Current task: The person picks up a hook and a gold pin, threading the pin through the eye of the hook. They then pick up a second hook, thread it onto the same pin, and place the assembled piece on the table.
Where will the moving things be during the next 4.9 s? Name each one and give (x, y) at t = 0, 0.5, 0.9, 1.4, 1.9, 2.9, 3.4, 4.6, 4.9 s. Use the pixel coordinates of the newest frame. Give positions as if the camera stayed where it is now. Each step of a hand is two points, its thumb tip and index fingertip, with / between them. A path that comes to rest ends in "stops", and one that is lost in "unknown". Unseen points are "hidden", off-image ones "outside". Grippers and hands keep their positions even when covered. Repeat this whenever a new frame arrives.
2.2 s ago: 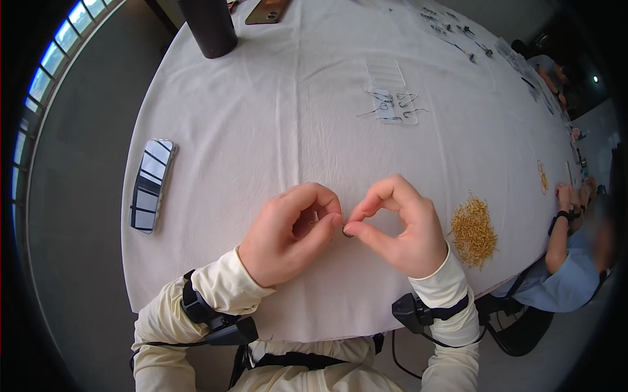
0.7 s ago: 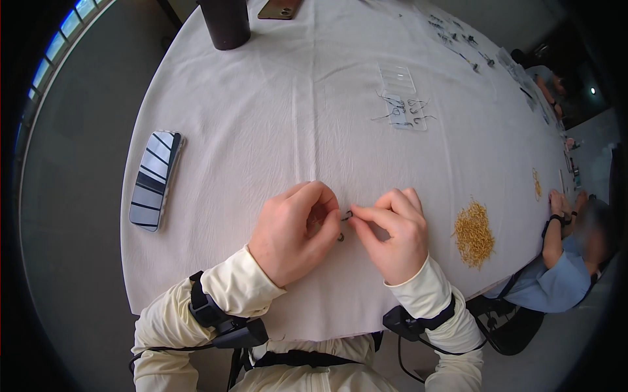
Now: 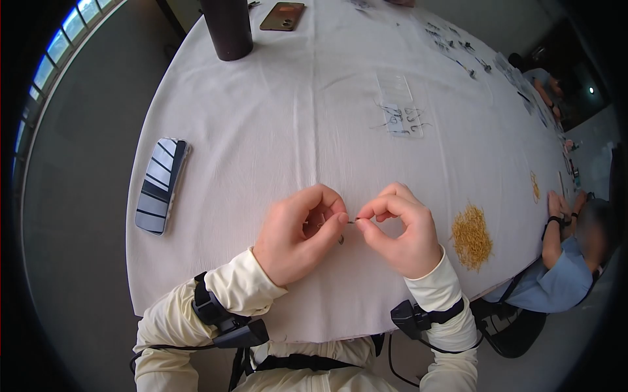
dark fishing hooks joined by thin cord: (352, 221) (357, 218) (356, 215) (364, 218) (366, 221) (368, 240) (372, 237) (378, 254) (378, 256)
left hand: (339, 218)/(334, 219) (343, 222)/(337, 221) (345, 220)/(343, 220) (345, 211)/(345, 212) (343, 203)/(340, 205) (350, 236)/(347, 229) (342, 222)/(339, 218) (351, 249)/(348, 233) (351, 253)/(352, 238)
right hand: (361, 224)/(364, 219) (368, 220)/(372, 215) (366, 222)/(370, 213) (373, 209)/(367, 209) (376, 220)/(371, 217) (373, 236)/(368, 232) (377, 232)/(375, 230) (383, 254)/(387, 245) (382, 256)/(386, 247)

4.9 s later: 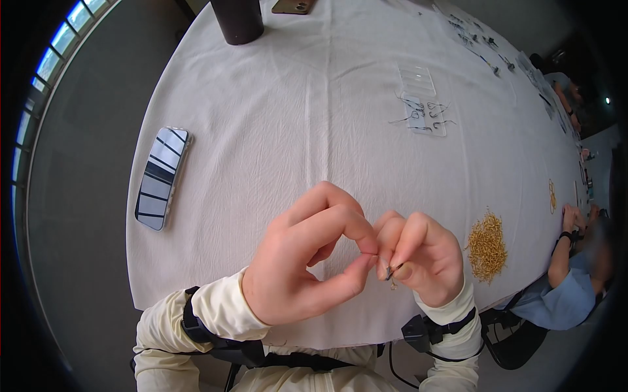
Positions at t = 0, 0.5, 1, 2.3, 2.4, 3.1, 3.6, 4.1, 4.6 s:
dark fishing hooks joined by thin cord: (390, 272) (395, 268) (384, 264) (371, 262) (372, 263) (375, 259) (372, 255) (373, 242) (381, 231)
left hand: (360, 266)/(362, 251) (352, 248)/(356, 236) (361, 250)/(362, 243) (349, 258)/(346, 244) (348, 263)/(351, 253) (360, 239)/(369, 220) (350, 236)/(359, 209) (351, 224)/(348, 208) (362, 231)/(358, 221)
right hand: (394, 273)/(399, 263) (399, 269)/(404, 258) (383, 266)/(397, 259) (374, 262)/(387, 258) (374, 262)/(387, 258) (377, 257)/(388, 255) (375, 254)/(387, 252) (384, 244)/(394, 238) (384, 236)/(390, 232)

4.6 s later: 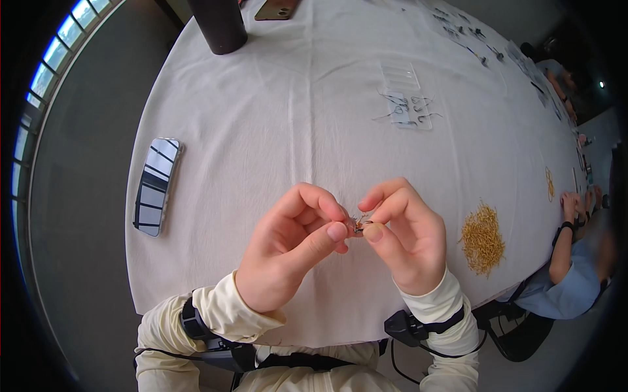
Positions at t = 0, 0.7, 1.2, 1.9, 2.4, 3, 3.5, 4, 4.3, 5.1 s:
dark fishing hooks joined by thin cord: (360, 225) (353, 232) (366, 227) (352, 233) (354, 232) (349, 230) (352, 230) (350, 253) (366, 241) (367, 233)
left hand: (340, 225)/(336, 216) (328, 217)/(317, 203) (325, 231)/(316, 214) (336, 232)/(326, 216) (339, 229)/(321, 213) (334, 228)/(319, 214) (330, 224)/(318, 208) (328, 217)/(315, 204) (336, 225)/(325, 202) (335, 220)/(347, 237)
right hand: (365, 231)/(371, 226) (371, 229)/(375, 228) (388, 215)/(381, 216) (361, 233)/(359, 225) (359, 228)/(366, 224) (360, 238)/(361, 235) (363, 225)/(360, 220) (360, 246)/(355, 241) (376, 232)/(367, 233) (379, 227)/(374, 224)

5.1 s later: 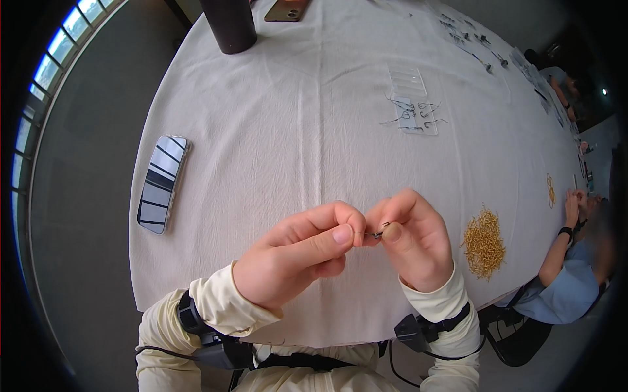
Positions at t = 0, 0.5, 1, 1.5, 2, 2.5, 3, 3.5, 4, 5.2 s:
dark fishing hooks joined by thin cord: (377, 235) (368, 240) (367, 232) (367, 232) (370, 229) (360, 221) (354, 214) (358, 232) (360, 234) (370, 255)
left hand: (347, 222)/(357, 239) (352, 223)/(361, 231) (354, 223)/(359, 233) (353, 226)/(358, 234) (346, 244)/(356, 236) (340, 235)/(349, 225) (335, 231)/(340, 218) (333, 242)/(335, 231) (343, 245)/(343, 235) (356, 237)/(357, 245)
right hand: (388, 229)/(382, 226) (376, 234)/(374, 231) (369, 231)/(378, 226) (368, 235)/(377, 234) (371, 231)/(383, 228) (366, 236)/(369, 217) (376, 242)/(364, 216) (379, 240)/(376, 224) (367, 240)/(372, 235) (379, 248)/(386, 244)

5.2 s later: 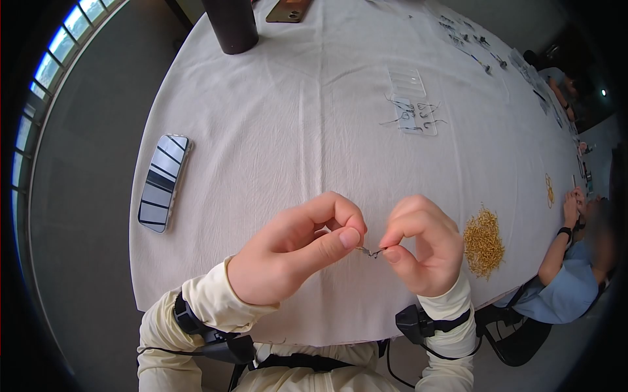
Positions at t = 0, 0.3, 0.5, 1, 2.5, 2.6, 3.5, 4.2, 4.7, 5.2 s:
dark fishing hooks joined by thin cord: (371, 253) (373, 241) (370, 235) (365, 233) (367, 238) (366, 238) (363, 242) (364, 238) (371, 234) (374, 230)
left hand: (358, 235)/(359, 243) (357, 235)/(358, 237) (354, 233)/(354, 233) (347, 226)/(345, 224) (355, 230)/(353, 230) (355, 230)/(353, 231) (349, 233)/(343, 235) (353, 232)/(348, 238) (342, 233)/(354, 228) (344, 235)/(356, 234)
right hand: (380, 246)/(387, 242) (382, 237)/(389, 234) (384, 231)/(388, 229) (378, 231)/(384, 231) (373, 239)/(387, 239) (372, 239)/(386, 237) (373, 236)/(379, 235) (375, 237)/(385, 239) (373, 242)/(391, 247) (374, 239)/(395, 244)

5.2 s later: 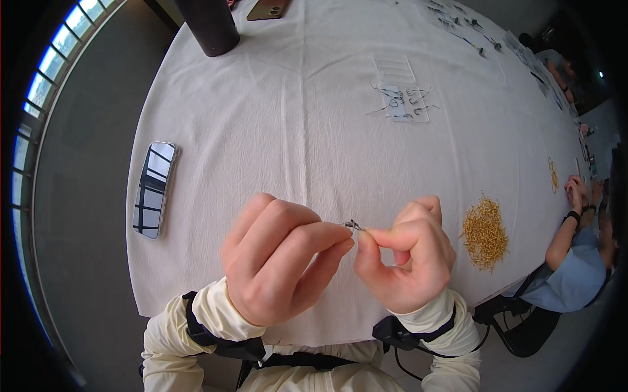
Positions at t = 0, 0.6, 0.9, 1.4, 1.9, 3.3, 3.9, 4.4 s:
dark fishing hooks joined by thin cord: (354, 226) (352, 232) (350, 235) (351, 237) (349, 236) (344, 222) (334, 216) (344, 239)
left hand: (323, 233)/(332, 232) (330, 242)/(335, 237) (336, 250)/(341, 236) (336, 247)/(340, 242) (333, 258)/(347, 244) (321, 240)/(331, 226) (320, 230)/(317, 227) (329, 248)/(324, 242)
right hand: (357, 236)/(376, 241) (360, 246)/(369, 237) (364, 251)/(370, 238) (373, 253)/(375, 243) (374, 256)/(374, 241) (360, 265)/(349, 240) (358, 260)/(334, 231) (358, 236)/(357, 222)

